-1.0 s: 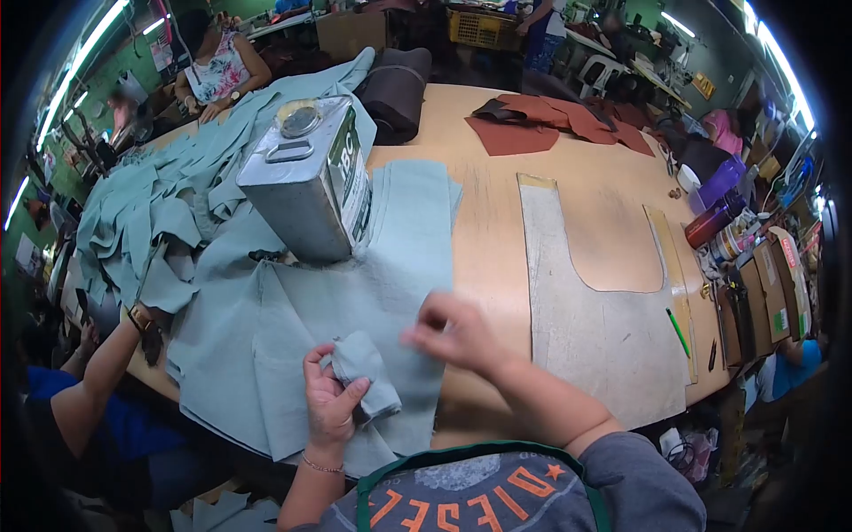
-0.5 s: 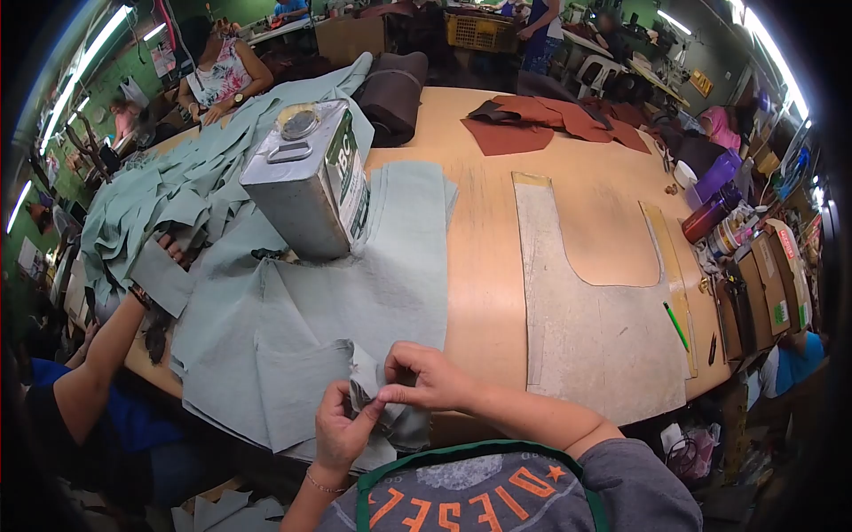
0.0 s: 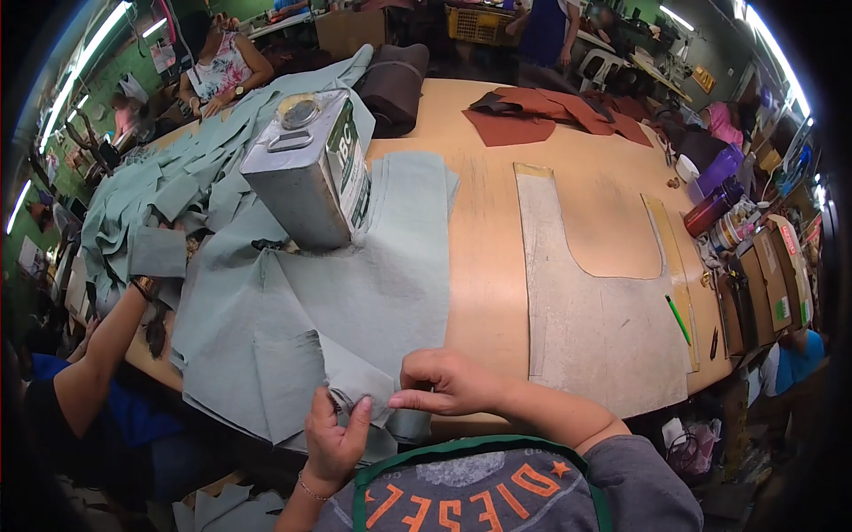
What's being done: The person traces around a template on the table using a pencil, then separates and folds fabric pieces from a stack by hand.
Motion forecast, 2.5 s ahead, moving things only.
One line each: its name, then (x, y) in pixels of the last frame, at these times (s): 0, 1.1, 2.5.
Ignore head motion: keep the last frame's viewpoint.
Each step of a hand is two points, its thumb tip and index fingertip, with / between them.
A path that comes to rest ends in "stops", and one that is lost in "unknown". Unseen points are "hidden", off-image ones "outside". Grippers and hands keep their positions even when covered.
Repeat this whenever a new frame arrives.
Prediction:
stack of light blue fabric pieces: (319, 370) (317, 371) (220, 411)
left hand: (363, 401)/(352, 393) (378, 410)/(376, 395) (155, 443)/(164, 392)
right hand: (394, 409)/(410, 394) (387, 417)/(400, 407) (459, 116)/(464, 117)

